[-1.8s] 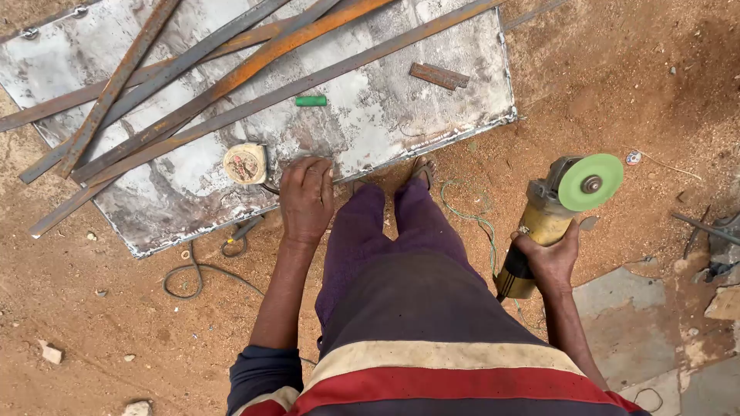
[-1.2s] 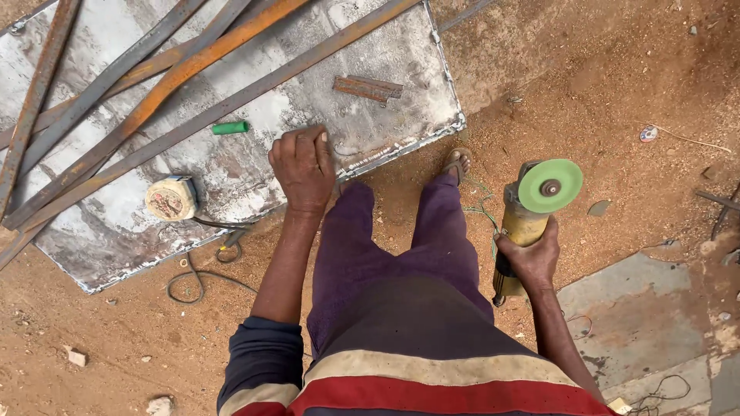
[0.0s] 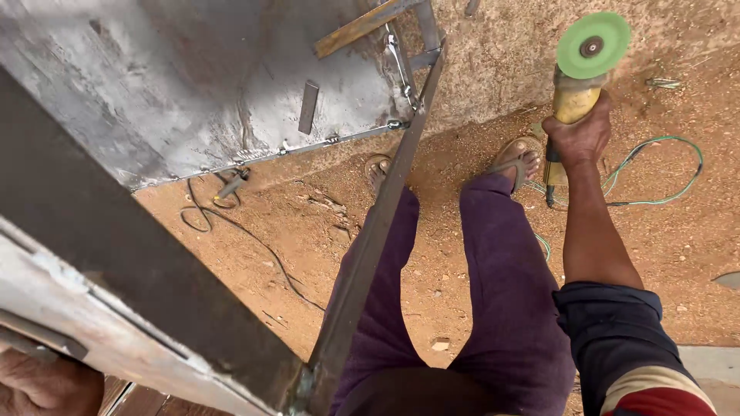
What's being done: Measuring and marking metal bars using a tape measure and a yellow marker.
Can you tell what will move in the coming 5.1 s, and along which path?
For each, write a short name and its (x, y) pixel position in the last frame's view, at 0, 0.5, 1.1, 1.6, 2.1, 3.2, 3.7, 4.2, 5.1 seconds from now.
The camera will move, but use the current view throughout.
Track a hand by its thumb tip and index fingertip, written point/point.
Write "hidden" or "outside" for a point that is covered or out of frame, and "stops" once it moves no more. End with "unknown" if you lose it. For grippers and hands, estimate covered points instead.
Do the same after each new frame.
yellow angle grinder with green disc: (577, 98) (594, 66) (520, 53) stops
short grey metal piece: (309, 106) (309, 106) (309, 106) hidden hidden (85, 304) (71, 253) (14, 305) (14, 305)
right hand: (547, 120)/(592, 90) (574, 94)/(613, 62) (508, 127)/(521, 117) (339, 189)/(342, 182) (347, 189)/(351, 179) (148, 310)/(133, 279) (138, 226)/(122, 190) (383, 256)/(389, 227) (413, 185)/(414, 167)

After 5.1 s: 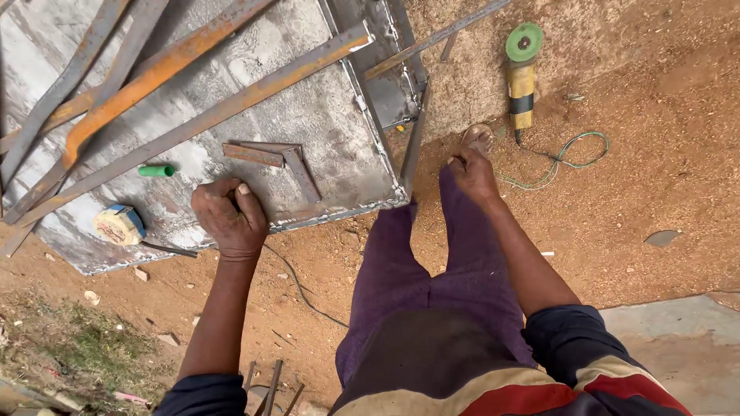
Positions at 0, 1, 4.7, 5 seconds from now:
blue and cream tape measure: (119, 225) (278, 245) (489, 135) (520, 162)
long flat metal bar: (445, 32) (445, 32) (445, 32) outside
left hand: (239, 183)/(230, 178) (285, 261)/(281, 213) outside outside
right hand: (452, 160)/(451, 148) (355, 261)/(358, 209) (463, 148)/(467, 104) (504, 159)/(560, 113)

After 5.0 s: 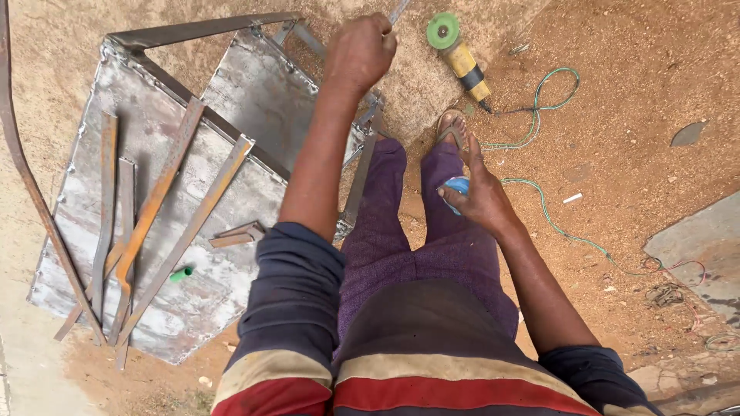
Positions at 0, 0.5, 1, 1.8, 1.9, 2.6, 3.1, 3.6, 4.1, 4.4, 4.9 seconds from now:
blue and cream tape measure: (456, 191) (516, 284) (524, 254) (478, 236) (467, 247) outside (188, 407) (194, 376) (206, 349) (212, 355) (250, 307)
long flat metal bar: (398, 12) (417, 43) (558, 19) (327, 231) (314, 238) outside (181, 377) (217, 370) (212, 396) (212, 398) (235, 336)
left hand: (390, 35)/(387, 35) (365, 113)/(360, 106) (499, 100)/(495, 95) (207, 378)/(191, 380) (197, 375)/(181, 381) outside/(237, 402) outside outside outside outside/(165, 412) (277, 308)/(279, 305)
right hand: (440, 192)/(478, 133) (507, 271)/(532, 248) (515, 244)/(522, 224) (461, 234)/(466, 208) (452, 249)/(455, 220) outside (225, 346)/(193, 353) (230, 329)/(199, 332) (217, 348)/(187, 351) (224, 354)/(195, 356) (263, 307)/(232, 309)

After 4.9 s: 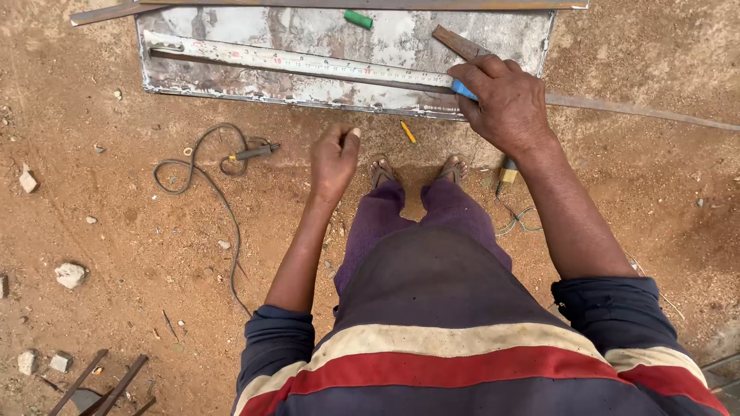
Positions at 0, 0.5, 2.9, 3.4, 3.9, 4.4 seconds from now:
blue and cream tape measure: (465, 89) (515, 115) hidden (650, 57) (567, 84) (596, 99)
yellow marker: (408, 132) (408, 132) (404, 178) (239, 162) (61, 99) (136, 24)
long flat metal bar: (445, 90) (471, 121) hidden (574, 56) (528, 83) (584, 47)
left hand: (355, 136)/(355, 137) (406, 146)/(406, 142) (413, 187)/(404, 184) (260, 138)/(258, 130) (75, 17)/outside outside
right hand: (458, 102)/(454, 74) (504, 124)/(505, 100) unknown

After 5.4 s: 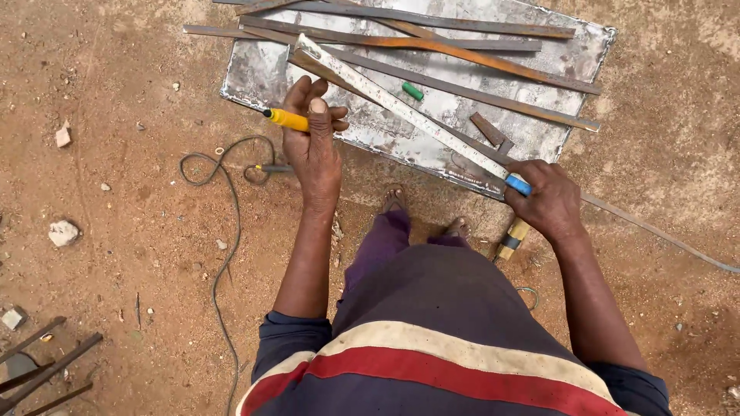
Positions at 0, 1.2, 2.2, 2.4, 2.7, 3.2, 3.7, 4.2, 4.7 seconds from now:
blue and cream tape measure: (519, 185) (535, 198) (536, 198) (537, 201) (535, 204) (532, 208) hidden hidden hidden
yellow marker: (291, 120) (516, 131) (535, 167) (520, 190) (529, 178) (615, 147) (549, 178) (535, 174) (533, 175)
long flat metal bar: (491, 154) (521, 169) (542, 173) (531, 173) (520, 169) (500, 170) (486, 168) (482, 166) (480, 167)
left hand: (316, 104)/(305, 81) (485, 143)/(500, 116) (524, 187)/(508, 187) (518, 203)/(514, 186) (515, 192)/(509, 169) (507, 193)/(510, 174) (503, 199)/(501, 205) stops
right hand: (505, 189)/(511, 170) (522, 203)/(528, 185) (525, 204)/(528, 183) (520, 208)/(529, 186) (523, 204)/(537, 174) (594, 151)/(602, 147) (512, 186)/(514, 171) (501, 185)/(500, 168) (499, 186)/(499, 168)

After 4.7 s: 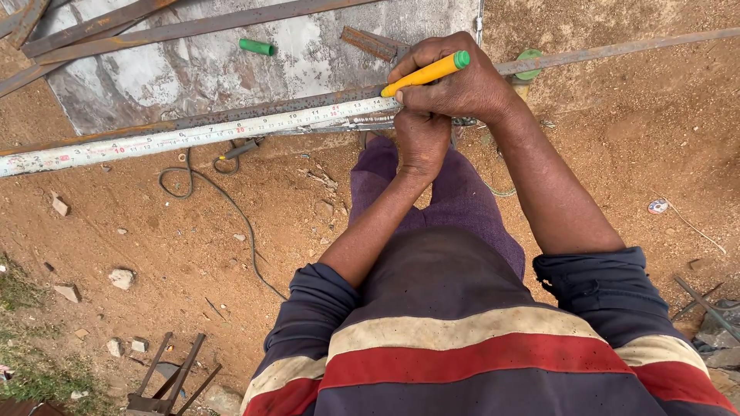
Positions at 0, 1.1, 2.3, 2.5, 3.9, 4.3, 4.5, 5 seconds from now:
yellow angle grinder with green disc: (521, 88) (521, 88) (521, 88) (521, 88) (505, 133) (482, 155) (493, 141) (501, 178)
blue and cream tape measure: hidden (469, 98) (364, 17) (276, 31) stops
yellow marker: (427, 74) (506, 58) outside stops
long flat metal bar: (365, 92) (374, 91) (373, 120) (373, 120) hidden hidden hidden (482, 77)
left hand: (444, 101)/(442, 110) (445, 94)/(437, 64) (330, 186)/(334, 167) (326, 176)/(330, 160) unknown
right hand: (404, 102)/(395, 77) (470, 53)/(478, 30) (377, 31)/outside (528, 29)/(527, 3) (492, 156)/(513, 150) (465, 159)/(495, 151) (476, 150)/(501, 149) (487, 193)/(494, 184)

